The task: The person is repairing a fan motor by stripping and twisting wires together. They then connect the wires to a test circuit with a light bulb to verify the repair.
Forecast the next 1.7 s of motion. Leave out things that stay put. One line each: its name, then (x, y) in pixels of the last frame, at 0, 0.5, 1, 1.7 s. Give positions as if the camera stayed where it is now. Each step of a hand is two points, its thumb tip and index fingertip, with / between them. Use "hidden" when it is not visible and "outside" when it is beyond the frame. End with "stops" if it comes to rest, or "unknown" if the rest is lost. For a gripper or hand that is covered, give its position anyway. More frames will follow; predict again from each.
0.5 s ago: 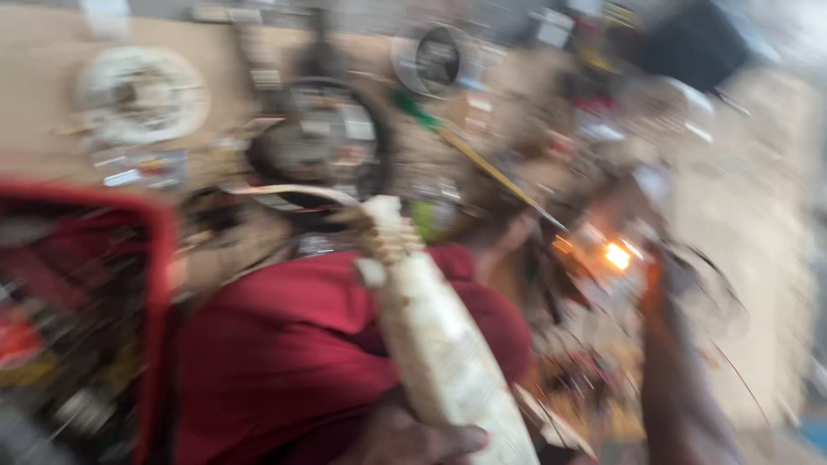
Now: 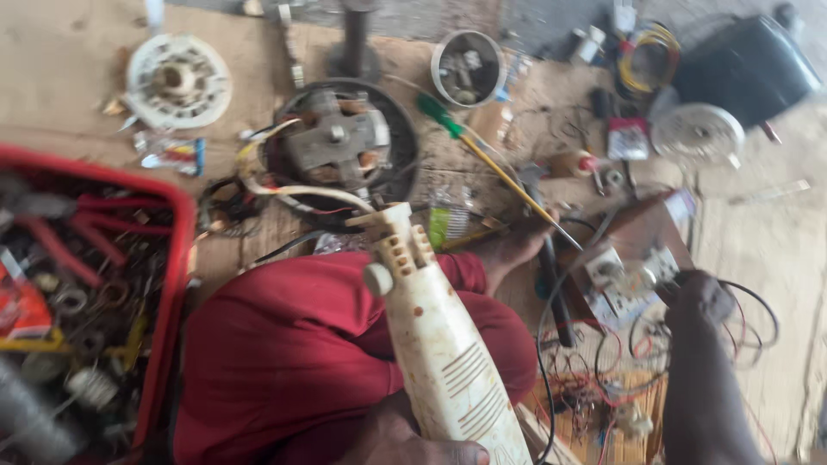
cream plastic fan stand housing: (442, 346) (473, 375) (474, 372) (466, 371)
black power cord: (747, 292) (715, 352) (709, 337) (717, 338)
left hand: (471, 456)/(483, 395) (497, 462)/(511, 413) outside/(514, 417) outside/(511, 433)
right hand: (689, 267)/(681, 260) (661, 308)/(664, 312) (652, 302)/(679, 331) (659, 299)/(663, 305)

